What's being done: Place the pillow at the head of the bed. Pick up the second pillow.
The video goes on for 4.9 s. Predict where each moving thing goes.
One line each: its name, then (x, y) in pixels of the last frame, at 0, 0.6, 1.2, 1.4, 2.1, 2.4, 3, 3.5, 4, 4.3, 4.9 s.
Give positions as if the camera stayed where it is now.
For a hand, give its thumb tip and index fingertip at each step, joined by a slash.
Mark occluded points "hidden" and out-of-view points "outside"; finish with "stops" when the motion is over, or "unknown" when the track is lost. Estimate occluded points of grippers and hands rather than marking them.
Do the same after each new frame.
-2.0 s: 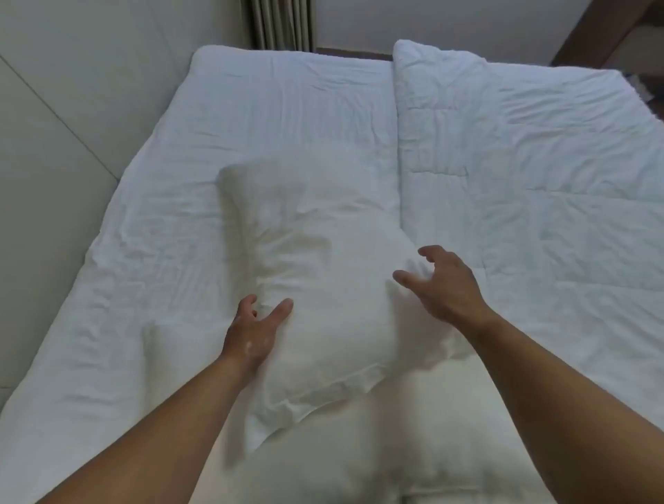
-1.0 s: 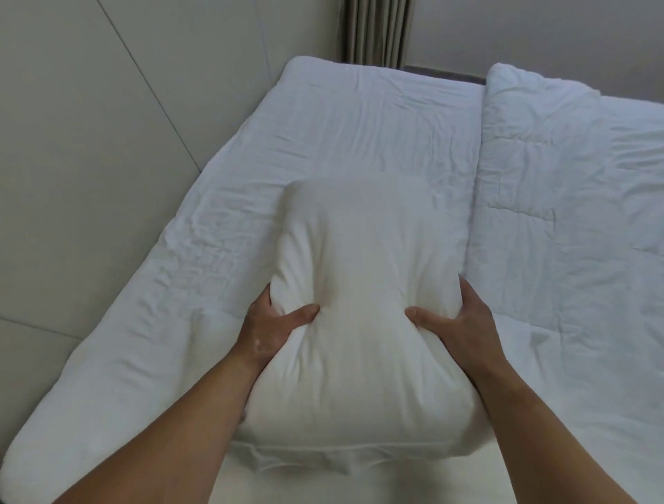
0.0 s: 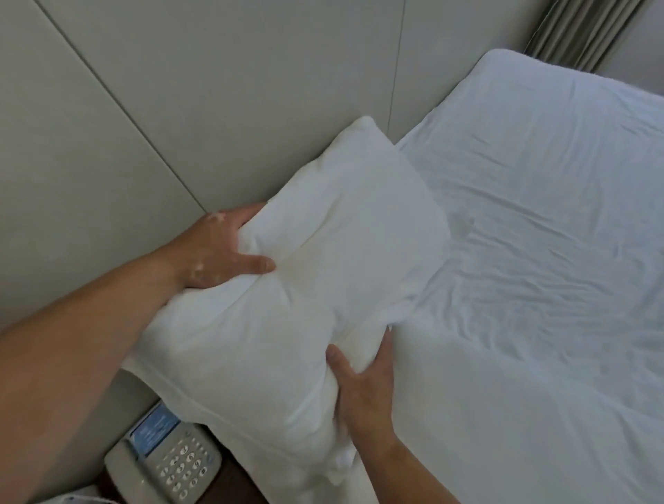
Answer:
white pillow: (306, 296) (293, 311) (294, 319) (300, 315) (278, 284) (277, 285) (282, 251) stops
white pillow: (508, 431) (508, 431) (508, 431) (508, 431) (508, 431) (508, 431) (508, 431) (508, 431) outside outside outside
left hand: (281, 265)/(280, 208) (232, 303)/(215, 255) (200, 335)/(183, 299) (193, 340)/(180, 323) (175, 321)/(146, 293) (175, 325)/(145, 298) (347, 396)/(321, 351) (450, 421)/(376, 373) (444, 425)/(392, 393) (456, 448)/(441, 443) outside
right hand: (324, 348)/(365, 314) (314, 277)/(322, 254) (317, 244)/(305, 212) (320, 238)/(325, 216) (329, 210)/(303, 168) (328, 208)/(306, 162) (485, 378)/(494, 320) (585, 449)/(582, 385) (547, 440)/(560, 428) (597, 471)/(635, 486) outside

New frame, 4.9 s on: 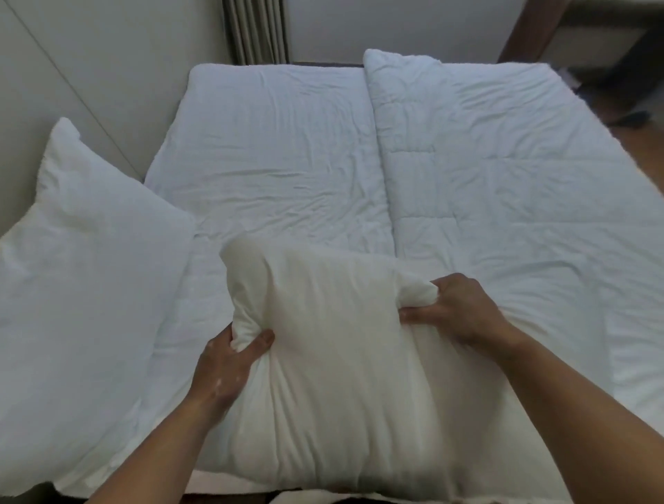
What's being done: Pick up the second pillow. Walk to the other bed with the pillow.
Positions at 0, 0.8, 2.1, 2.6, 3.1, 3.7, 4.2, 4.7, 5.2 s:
white pillow: (399, 374) outside outside outside outside outside outside outside outside
left hand: (274, 330)/(261, 317) (536, 450)/(515, 434) outside outside outside outside outside outside outside
right hand: (394, 315)/(417, 314) outside outside outside outside outside outside outside outside

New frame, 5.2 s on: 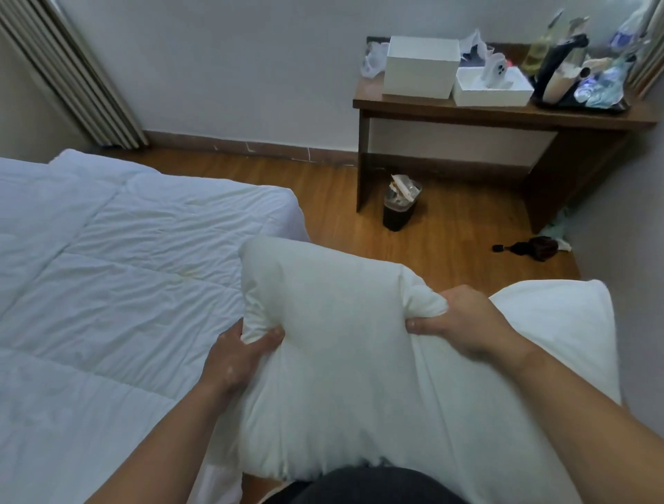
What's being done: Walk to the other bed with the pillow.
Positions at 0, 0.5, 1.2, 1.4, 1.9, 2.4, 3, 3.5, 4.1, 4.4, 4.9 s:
white pillow: (410, 374) (393, 214) (321, 102) (310, 86) (282, 56) (233, 42) (176, 29) (128, 30) (48, 38) (3, 35) outside
left hand: (283, 326)/(273, 317) (294, 202)/(285, 205) (247, 99)/(242, 110) (242, 87)/(236, 98) (221, 68)/(215, 78) (181, 55)/(174, 71) (133, 46)/(127, 54) (87, 46)/(81, 58) outside outside outside
right hand: (403, 323)/(428, 329) (381, 179)/(394, 181) (310, 76)/(328, 79) (297, 63)/(312, 66) (263, 35)/(275, 38) (213, 25)/(223, 26) (155, 15)/(163, 16) (104, 18)/(111, 18) (22, 27)/(33, 30) outside outside

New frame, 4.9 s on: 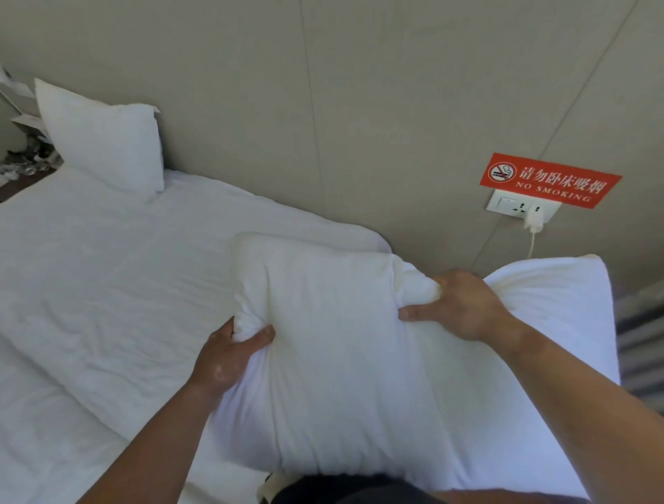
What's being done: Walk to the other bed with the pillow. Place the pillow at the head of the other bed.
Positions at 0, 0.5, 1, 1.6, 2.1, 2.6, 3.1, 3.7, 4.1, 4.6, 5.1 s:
white pillow: (410, 369) (344, 269) (300, 250) (306, 267) (316, 262) (310, 262) (291, 213) (296, 192) (288, 192) (296, 192) (295, 190)
left hand: (275, 326)/(267, 320) (237, 229)/(235, 229) (218, 202)/(214, 215) (236, 220)/(219, 226) (282, 202)/(278, 209) (280, 205)/(265, 215) (254, 157)/(240, 167) (246, 154)/(257, 136) (233, 146)/(233, 136) (238, 154)/(246, 133) (238, 151)/(234, 133)
right hand: (397, 315)/(441, 312) (317, 216)/(344, 222) (281, 202)/(302, 207) (292, 213)/(310, 218) (318, 208)/(336, 221) (317, 212)/(338, 226) (297, 172)/(322, 183) (313, 182)/(337, 163) (311, 173)/(326, 166) (324, 173)/(339, 166) (327, 172)/(340, 154)

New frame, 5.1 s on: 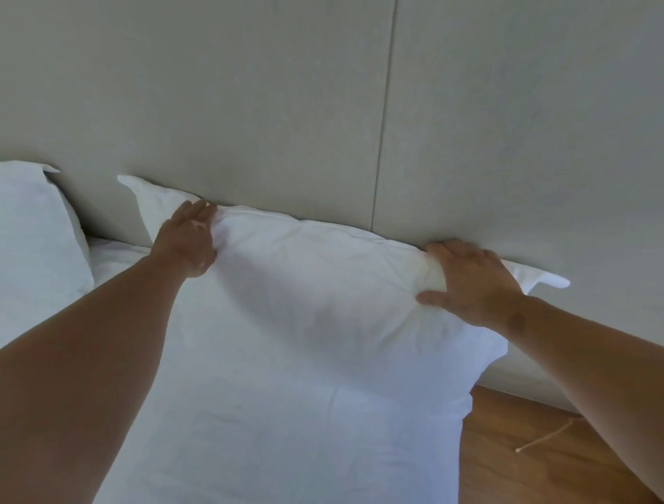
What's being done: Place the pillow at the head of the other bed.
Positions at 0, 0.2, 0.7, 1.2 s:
left hand: (218, 247)/(205, 210) (231, 280)/(203, 235) outside outside
right hand: (415, 295)/(425, 249) (433, 308)/(434, 255) (458, 451)/(436, 399) outside

